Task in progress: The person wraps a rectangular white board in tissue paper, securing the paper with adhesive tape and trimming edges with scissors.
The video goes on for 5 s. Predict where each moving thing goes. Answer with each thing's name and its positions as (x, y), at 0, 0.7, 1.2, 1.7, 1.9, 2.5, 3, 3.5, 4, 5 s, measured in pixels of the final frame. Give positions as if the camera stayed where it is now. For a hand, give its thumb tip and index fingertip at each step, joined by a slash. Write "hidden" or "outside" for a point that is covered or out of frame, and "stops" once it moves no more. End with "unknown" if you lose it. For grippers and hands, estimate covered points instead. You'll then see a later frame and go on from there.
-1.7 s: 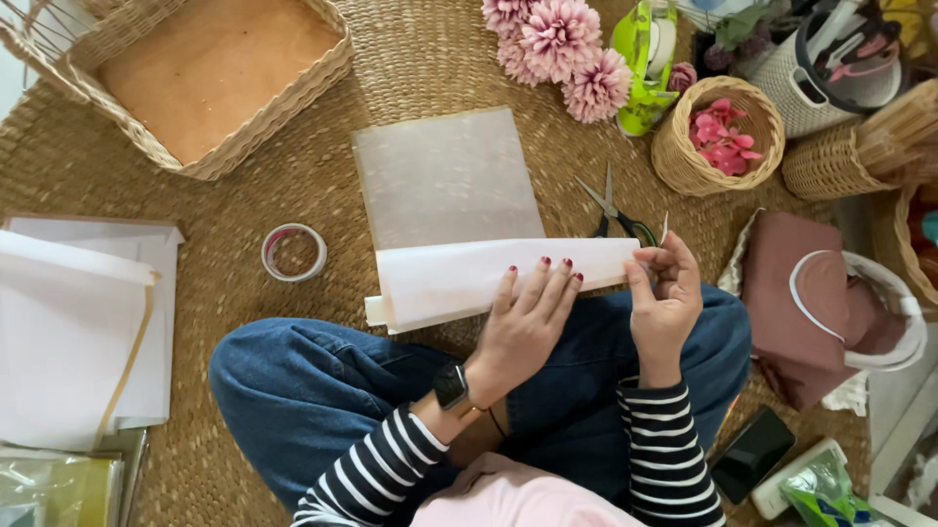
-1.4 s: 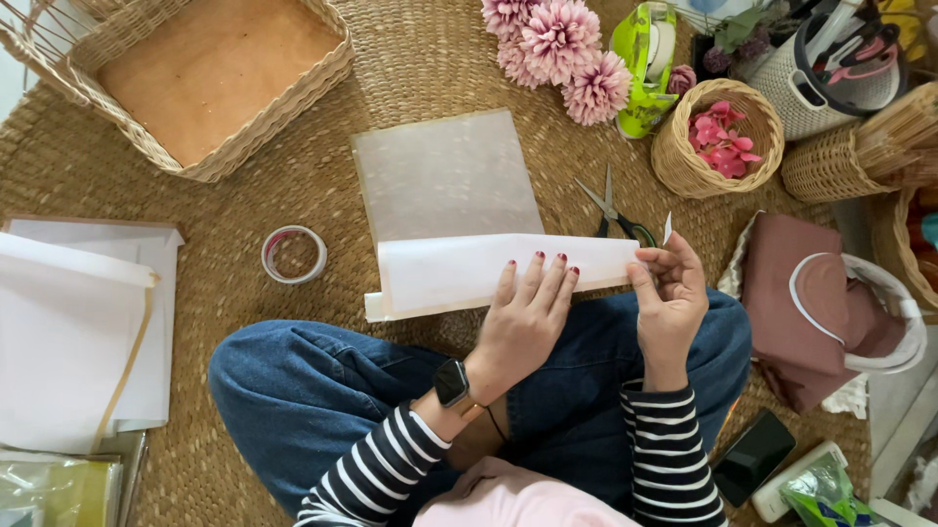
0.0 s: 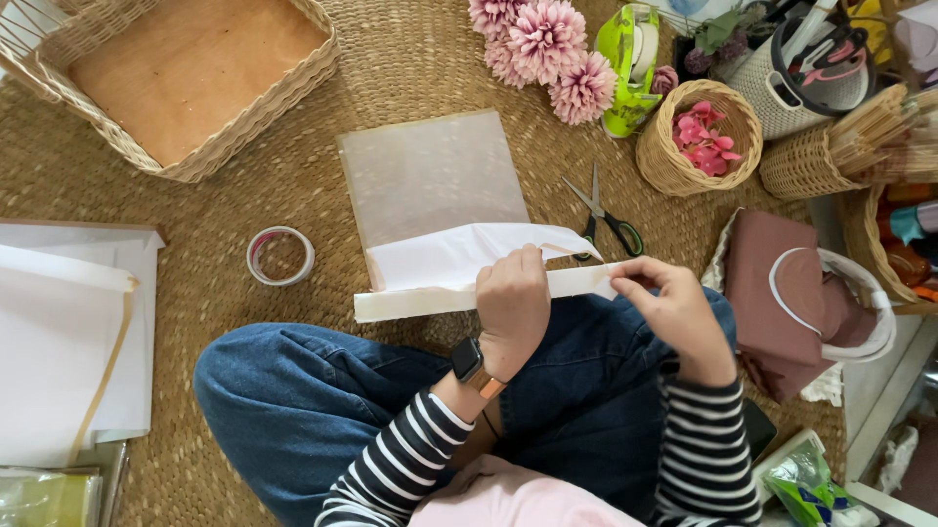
white foam board: (495, 293) (493, 290) (497, 292) (497, 293) (498, 292) (497, 295) (504, 344) stops
white tissue paper with gold edge: (472, 256) (465, 254) (463, 256) (462, 258) (462, 259) (441, 272) (460, 344) stops
roll of white tape: (280, 256) (280, 256) (280, 256) (280, 256) (280, 256) (280, 256) (279, 254) (324, 194) (396, 221) (443, 272)
black and green scissors: (599, 215) (599, 215) (599, 215) (599, 215) (599, 215) (599, 215) (599, 215) (597, 221) (650, 160) (541, 258)
left hand: (536, 251)/(532, 266) (536, 250)/(533, 268) (539, 251)/(535, 269) (538, 252)/(535, 271) (537, 250)/(535, 269) (547, 279)/(540, 269) (319, 260)/(307, 262) (342, 214)/(339, 200) (429, 263)/(422, 241) (483, 306)/(476, 293)
right hand: (611, 279)/(609, 273) (613, 271)/(622, 270) (610, 273)/(618, 273) (606, 272)/(623, 275) (609, 271)/(652, 255) (621, 261)/(637, 262) (636, 220)/(639, 211) (586, 243)/(605, 228) (614, 238)/(609, 181) (483, 278)/(517, 242)

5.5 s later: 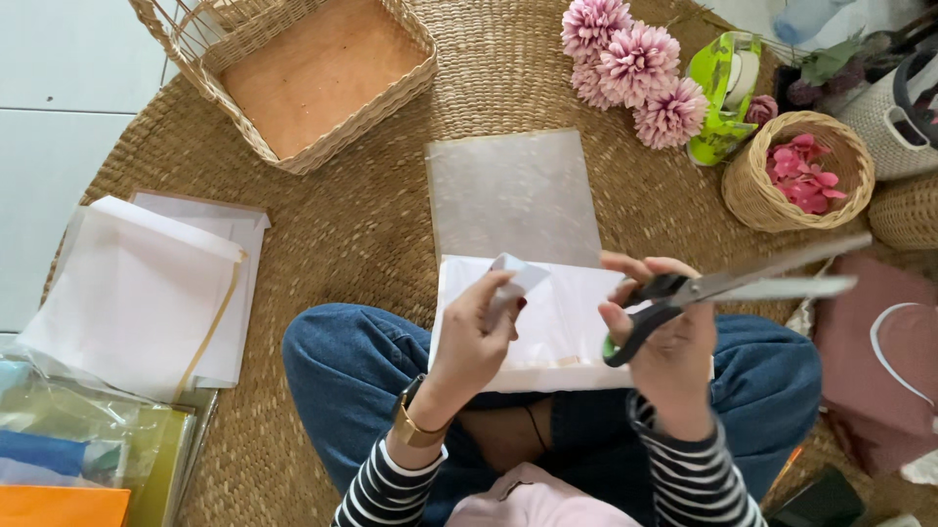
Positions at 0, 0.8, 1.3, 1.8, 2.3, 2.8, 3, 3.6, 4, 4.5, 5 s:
white foam board: (569, 351) (569, 351) (569, 351) (569, 351) (569, 351) (569, 351) (569, 351) (569, 351) (568, 354) (560, 296) (560, 283)
white tissue paper with gold edge: (560, 315) (560, 315) (560, 315) (560, 315) (560, 315) (560, 315) (560, 315) (560, 315) (572, 334) (577, 272) (569, 261)
roll of white tape: (501, 297) (493, 317) (493, 314) (495, 316) (492, 315) (487, 339) (509, 413) (565, 460) (482, 419) (493, 344) (492, 335)
black and green scissors: (689, 293) (581, 319) (579, 315) (582, 312) (578, 314) (697, 220) (680, 264) (669, 259) stops
left hand: (520, 302)/(523, 278) (511, 317)/(512, 287) (511, 324)/(512, 280) (517, 324)/(518, 274) (515, 325)/(519, 278) (504, 352)/(509, 306) (525, 429)/(535, 381) (569, 490)/(600, 406) (552, 409)/(562, 380) (540, 329)/(554, 282) (541, 317)/(552, 268)
right hand: (594, 315)/(638, 267) (577, 392)/(572, 320) (580, 386)/(570, 314) (583, 384)/(568, 315) (583, 379)/(578, 335) (691, 267)/(724, 234) (694, 274)/(692, 250) (696, 455)/(695, 448) (634, 380)/(626, 370) (675, 283)/(676, 283) (620, 275)/(616, 278)

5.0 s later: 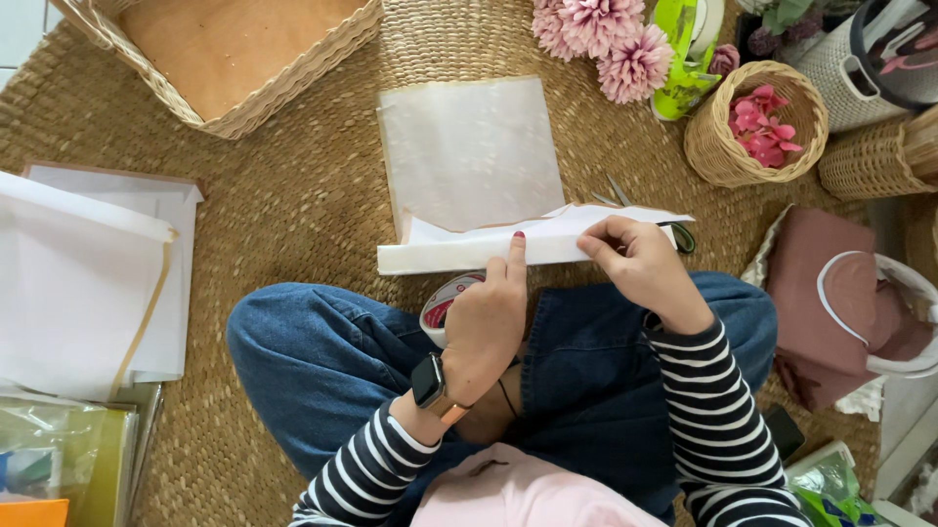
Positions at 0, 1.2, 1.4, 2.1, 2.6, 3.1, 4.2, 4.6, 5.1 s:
left hand: (506, 286)/(516, 233) (510, 283)/(519, 234) (510, 286)/(520, 234) (524, 287)/(519, 237) (527, 290)/(527, 236) (512, 284)/(527, 233) (504, 285)/(524, 231) (502, 286)/(523, 231) (493, 287)/(511, 229)
right hand: (586, 238)/(582, 241) (563, 266)/(554, 255) (559, 266)/(550, 255) (550, 265)/(545, 256) (548, 265)/(550, 251) (573, 270)/(593, 233) (551, 237)/(550, 236) (535, 238)/(539, 236) (532, 237)/(540, 242)

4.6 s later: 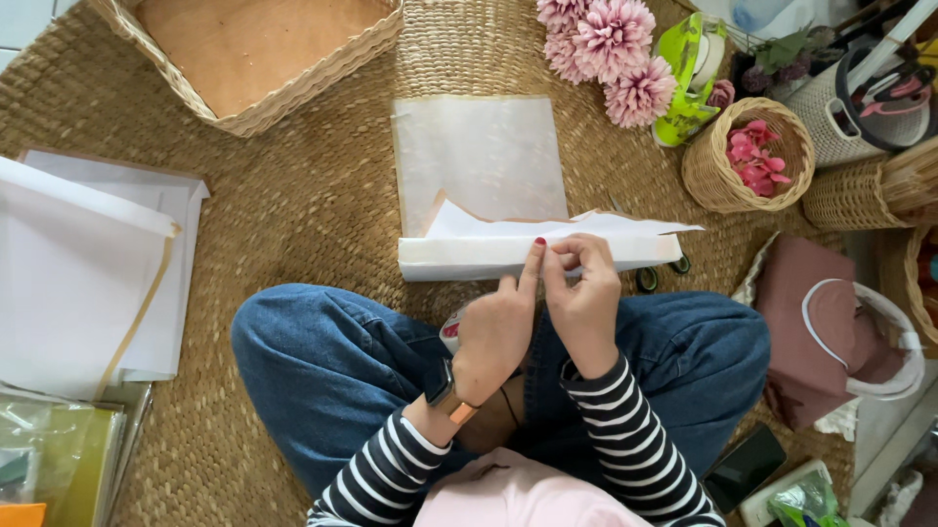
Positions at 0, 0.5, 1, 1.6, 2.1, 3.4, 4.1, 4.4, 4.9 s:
white foam board: (539, 256) (535, 254) (537, 256) (536, 257) (536, 256) (537, 255) (540, 255) (511, 200) (511, 200)
white tissue paper with gold edge: (545, 228) (546, 225) (544, 227) (544, 228) (545, 228) (544, 222) (509, 112) stops
roll of white tape: (467, 329) (461, 328) (460, 331) (460, 332) (460, 332) (460, 328) (514, 349) (525, 344) (501, 338)
left hand: (514, 296)/(538, 243) (504, 296)/(526, 240) (502, 300)/(526, 243) (500, 301)/(528, 244) (501, 303)/(525, 244) (506, 297)/(533, 247) (511, 315)/(504, 266) (506, 324)/(507, 295) (518, 345)/(514, 321)
right hand: (551, 250)/(556, 248) (549, 249)/(557, 254) (556, 250)/(566, 242) (558, 251)/(564, 244) (563, 254)/(588, 222) (557, 236)/(583, 230) (565, 274)/(587, 243) (536, 354)/(533, 329) (682, 244)/(687, 229)

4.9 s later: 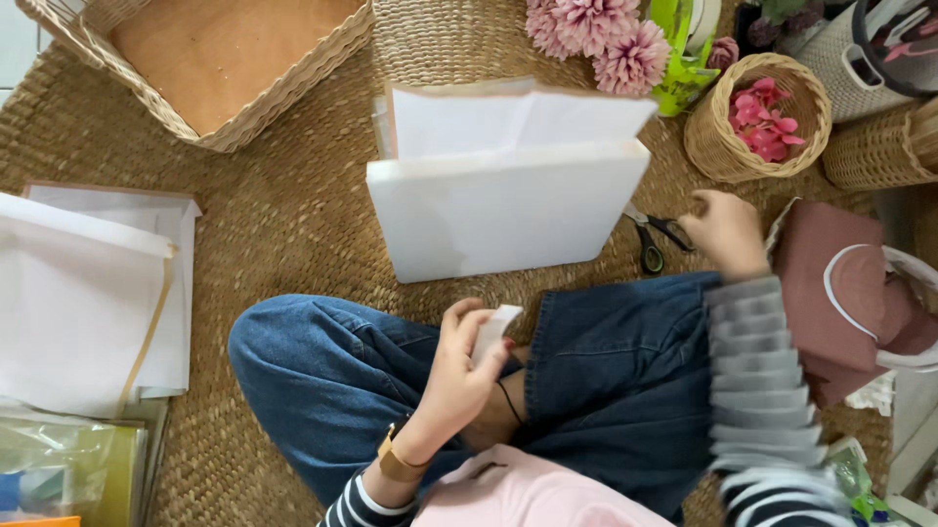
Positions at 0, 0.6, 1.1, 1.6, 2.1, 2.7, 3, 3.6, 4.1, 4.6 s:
white foam board: (506, 212) (506, 212) (506, 212) (506, 212) (506, 212) (506, 212) (506, 212) (506, 212) (481, 196) (488, 186)
roll of white tape: (488, 340) (487, 341) (480, 350) (486, 356) (488, 340) (490, 356) (474, 338) (474, 329) (309, 247) (303, 248)
black and green scissors: (645, 224) (634, 216) (602, 328) (560, 331) (557, 331) (553, 329) (618, 228) (628, 238) stops
left hand: (505, 346)/(501, 320) (499, 322)/(495, 288) (498, 335)/(500, 295) (508, 341)/(510, 299) (503, 345)/(507, 311) (501, 344)/(502, 344) (491, 345)/(485, 301) (485, 332)/(475, 272) (351, 224)/(329, 182) (393, 212)/(370, 177)
right hand: (682, 222)/(688, 205) (632, 241)/(656, 219) (636, 389)/(605, 323) (572, 382)/(559, 345) (567, 381)/(550, 344) (561, 372)/(564, 341) (603, 268)/(642, 227) (504, 286)/(497, 285) (558, 200)/(597, 158) (601, 204)/(641, 145)

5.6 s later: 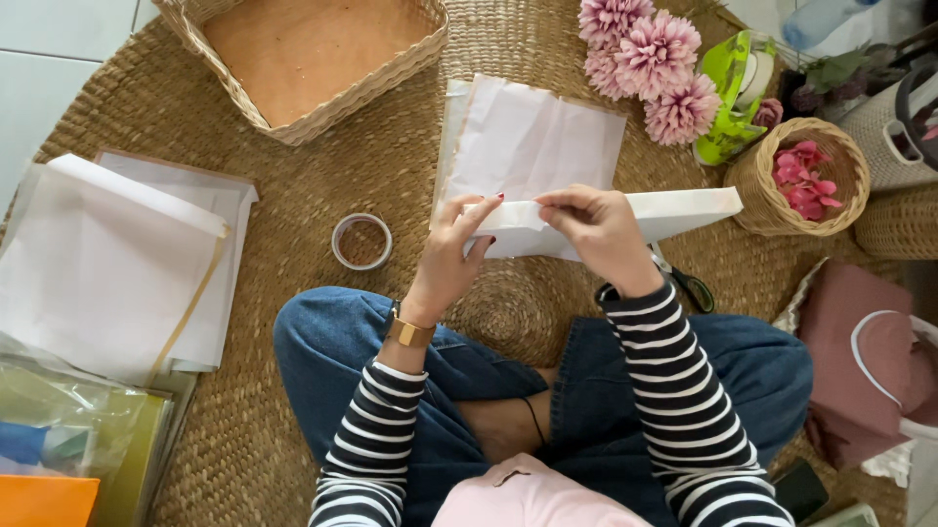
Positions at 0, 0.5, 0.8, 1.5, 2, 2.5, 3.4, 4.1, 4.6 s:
white foam board: (589, 222) (595, 221) (593, 220) (596, 220) (595, 221) (595, 220) (597, 225) (571, 305) (580, 316)
left hand: (489, 237)/(499, 196) (497, 231)/(495, 192) (480, 222)/(491, 190) (475, 221)/(484, 180) (478, 224)/(502, 200) (474, 224)/(505, 213) (501, 233)/(499, 209) (463, 306)/(481, 278) (583, 348)/(569, 301)
right hand: (540, 218)/(536, 199) (550, 193)/(549, 183) (534, 199)/(533, 189) (516, 214)/(530, 179) (517, 217)/(532, 179) (515, 216)/(525, 181) (508, 230)/(533, 211) (685, 308)/(696, 270) (623, 345)/(616, 327)

